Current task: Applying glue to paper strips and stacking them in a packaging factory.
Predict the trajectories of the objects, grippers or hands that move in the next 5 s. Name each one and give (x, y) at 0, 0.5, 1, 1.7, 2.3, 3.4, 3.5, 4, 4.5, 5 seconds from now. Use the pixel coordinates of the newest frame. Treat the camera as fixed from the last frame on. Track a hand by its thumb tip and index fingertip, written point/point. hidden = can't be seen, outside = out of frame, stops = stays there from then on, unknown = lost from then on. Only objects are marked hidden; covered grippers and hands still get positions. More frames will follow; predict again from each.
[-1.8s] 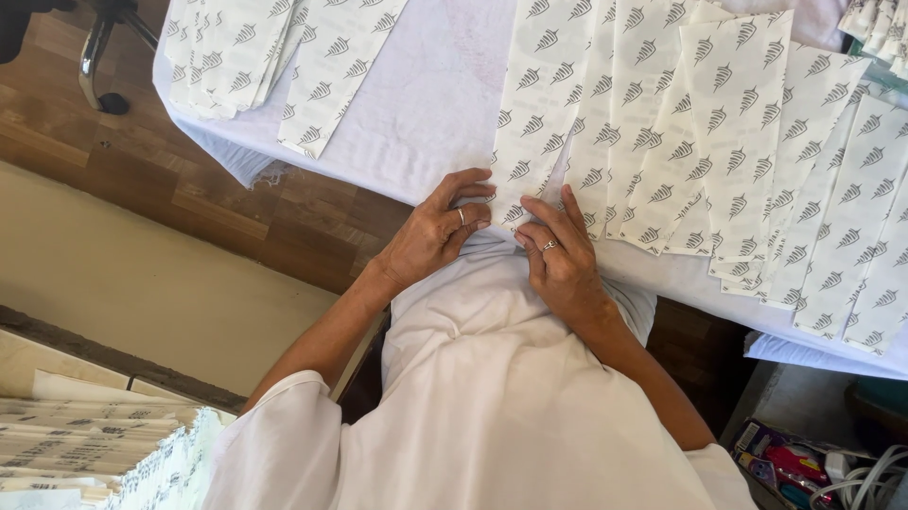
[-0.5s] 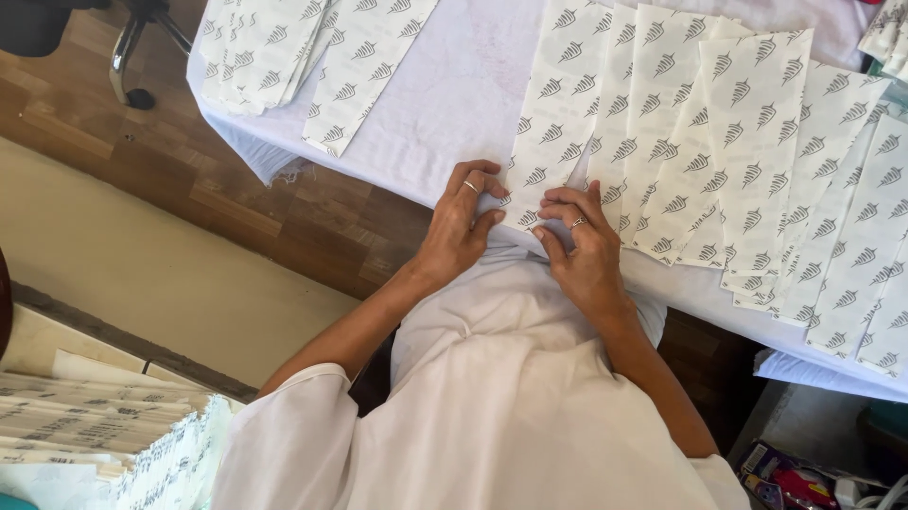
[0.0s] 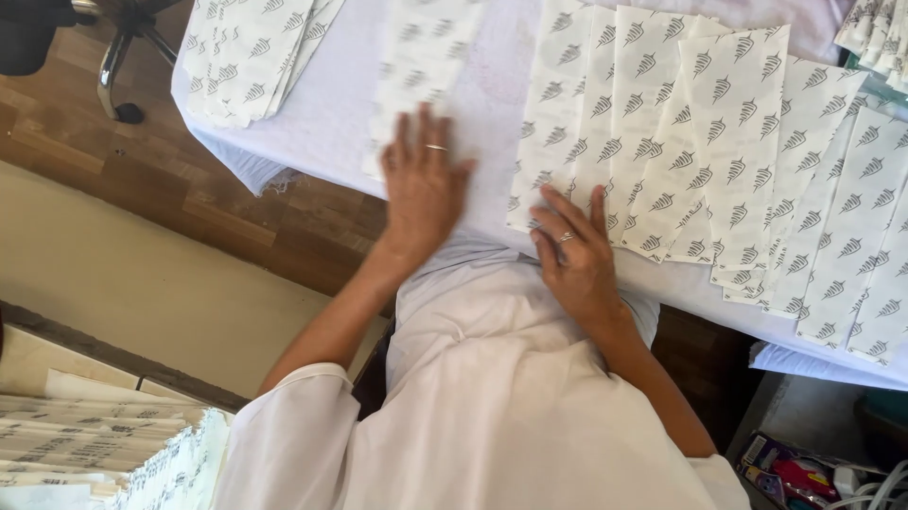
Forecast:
stack of leaf-printed paper sleeves: (738, 170) (738, 170) (738, 170) (738, 170) (738, 170) (774, 163) (758, 163) (765, 160) (709, 150) (694, 153)
leaf-printed paper sleeve: (553, 113) (585, 110) (585, 110) (585, 110) (585, 110) (585, 110) (585, 110) hidden hidden hidden
leaf-printed paper sleeve: (423, 68) (525, 105) (527, 114) (527, 114) (529, 105) (556, 104) (542, 102) hidden hidden hidden
left hand: (471, 163)/(446, 118) (488, 229)/(499, 182) (475, 225)/(481, 219) (481, 212)/(471, 212) (478, 200)/(477, 182) (503, 149)/(489, 106) (526, 138)/(502, 82) (662, 153)/(624, 86) (662, 173)/(616, 97) (667, 171)/(633, 98)
right hand: (532, 229)/(532, 212) (516, 232)/(517, 213) (501, 235)/(506, 228) (504, 220)/(516, 228) (511, 224)/(515, 218) (896, 270)/outside (873, 267)/outside (784, 222)/(880, 209) (732, 193)/(802, 175) (678, 187)/(742, 156)

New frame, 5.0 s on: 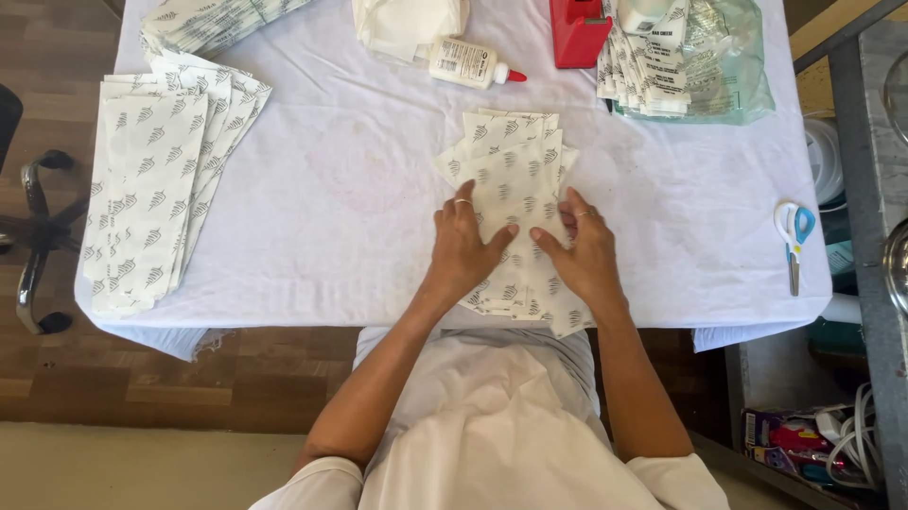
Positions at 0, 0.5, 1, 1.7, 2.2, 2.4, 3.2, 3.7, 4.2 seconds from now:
stack of leaf-printed paper sleeves: (516, 213) (523, 226) (506, 172) (447, 180) (475, 173) (470, 175) (475, 185) (502, 218) (517, 205)
left hand: (515, 228)/(469, 183) (513, 234)/(475, 184) (495, 201)/(441, 196) (453, 186)/(451, 151) (476, 200)/(464, 165) (470, 195)/(459, 166) (494, 200)/(471, 167) (433, 238)/(391, 176) (453, 235)/(400, 164)
right hand: (534, 235)/(571, 196) (522, 234)/(544, 201) (519, 209)/(533, 174) (530, 210)/(522, 197) (548, 198)/(550, 199) (551, 198)/(556, 182) (525, 233)/(586, 177) (588, 220)/(604, 207) (650, 215)/(649, 185)

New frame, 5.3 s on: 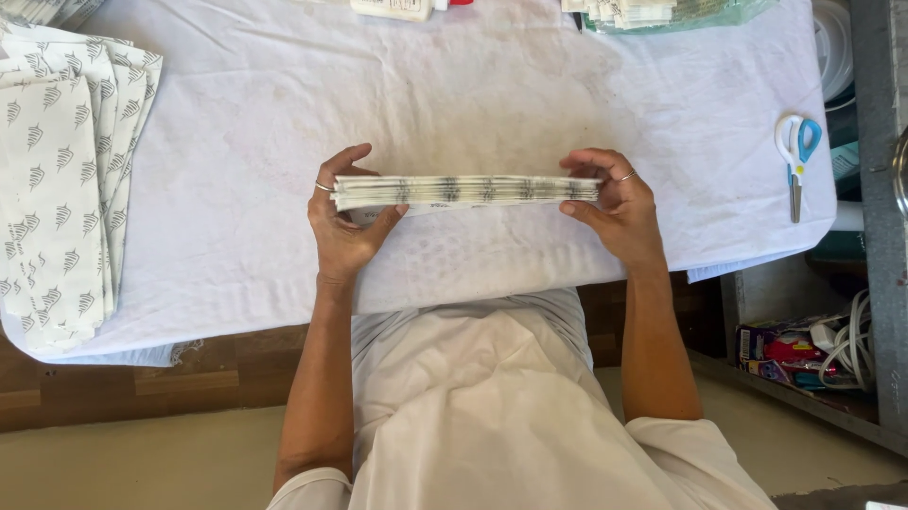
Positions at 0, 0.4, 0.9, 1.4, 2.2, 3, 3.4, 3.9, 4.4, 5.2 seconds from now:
stack of leaf-printed paper sleeves: (465, 191) (472, 197) (475, 194) (480, 200) (481, 206) (479, 203) (497, 254) (392, 417) (487, 484) (509, 403)
left hand: (408, 201)/(364, 149) (419, 207)/(378, 140) (416, 205)/(393, 160) (426, 215)/(385, 152) (430, 212)/(391, 155) (421, 208)/(399, 161) (385, 266)/(305, 148) (589, 407)/(576, 417) (585, 446)/(601, 443) (549, 364)/(583, 359)
right hand: (559, 205)/(576, 153) (547, 209)/(595, 140) (576, 203)/(583, 189) (599, 222)/(639, 153) (626, 191)/(623, 194) (586, 205)/(593, 177) (621, 252)/(683, 199) (587, 383)/(614, 388) (583, 431)/(608, 420) (594, 368)/(586, 355)

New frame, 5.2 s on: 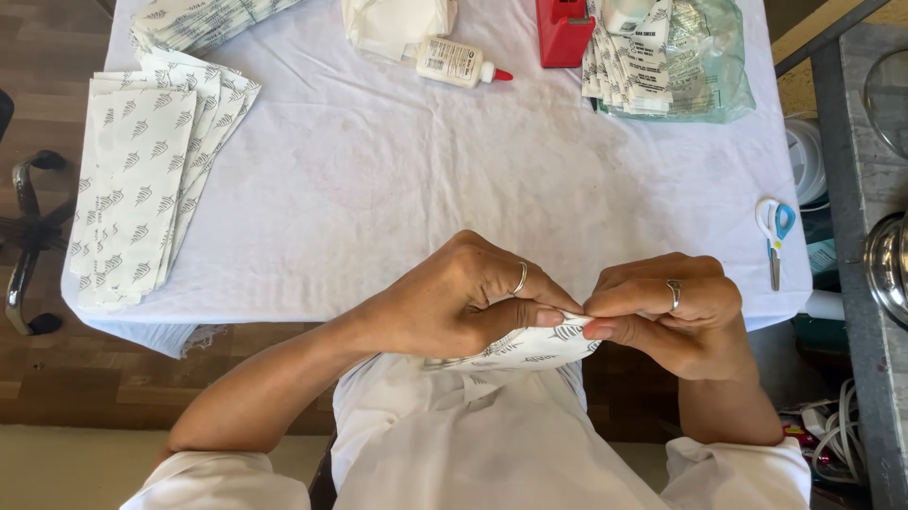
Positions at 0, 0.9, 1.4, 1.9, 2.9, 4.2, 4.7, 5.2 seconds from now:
stack of leaf-printed paper sleeves: (518, 347) (556, 195) (573, 190) (597, 143) (645, 46) (629, 46) stops
pile of leaf-printed paper sleeves: (142, 184) (142, 184) (142, 184) (142, 184) (142, 184) (188, 204) (197, 206) (197, 206)
leaf-printed paper sleeve: hidden hidden hidden hidden hidden (319, 168) (413, 188) (464, 200)
leaf-printed paper sleeve: hidden hidden hidden hidden hidden hidden (351, 182) (367, 203)
clear bottle with green cap: hidden hidden outside outside outside (625, 4) stops
left hand: (554, 312)/(581, 309) (458, 190)/(451, 153) (513, 157)/(509, 118) outside (626, 9)/outside (319, 198)/(279, 169) (377, 221)/(364, 181) (391, 225)/(363, 187)
right hand: (588, 328)/(583, 314) (653, 217)/(680, 199) (658, 215)/(674, 208) unknown

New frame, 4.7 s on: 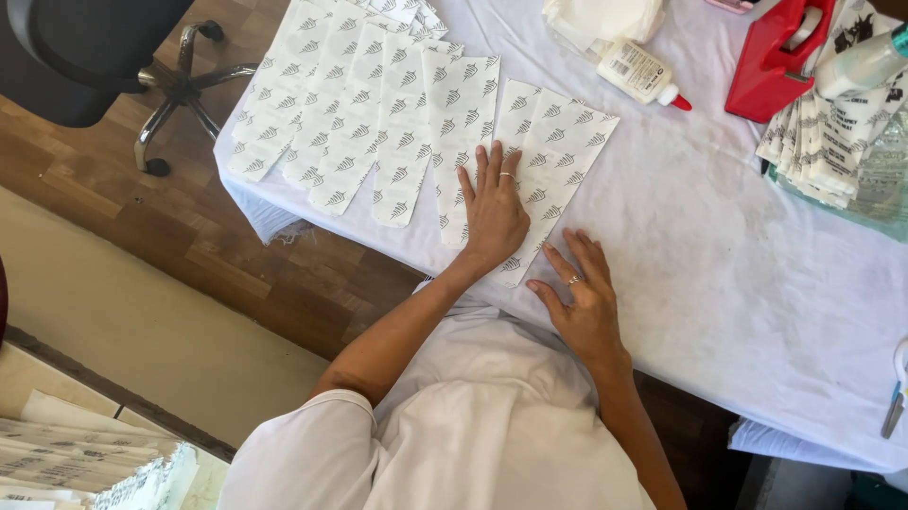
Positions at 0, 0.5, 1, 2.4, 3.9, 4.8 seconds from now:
leaf-printed paper sleeve: (556, 177) (613, 209) (620, 214) stops
leaf-printed paper sleeve: (511, 149) (522, 174) (521, 163) stops
left hand: (509, 194)/(516, 153) (527, 204)/(518, 158) (556, 244)/(554, 247) (580, 247)/(563, 248) (583, 260)/(564, 263) (579, 247)/(559, 253)
right hand: (526, 281)/(542, 245) (571, 309)/(578, 278) (656, 247)/(653, 260) unknown

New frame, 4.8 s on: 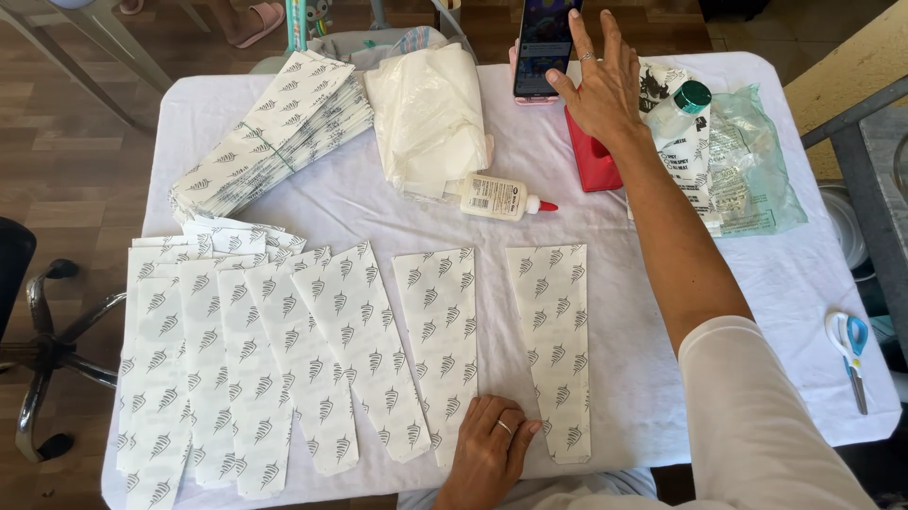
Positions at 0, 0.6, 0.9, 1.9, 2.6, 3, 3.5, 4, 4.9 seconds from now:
left hand: (536, 419)/(522, 428) (536, 422)/(522, 430) (534, 417)/(521, 426) (530, 410)/(517, 420) (529, 411)/(516, 421) (529, 412)/(516, 421) (530, 415)/(517, 424) (541, 434)/(534, 437) (584, 465)/(579, 461)
right hand: (550, 67)/(575, 12) (539, 53)/(601, 4) (509, 40)/(576, 25) (530, 27)/(576, 9) (571, 5)/(571, 13) (571, 4)/(571, 14) (610, 15)/(606, 22) (627, 353)/(624, 351) (595, 465)/(596, 459)

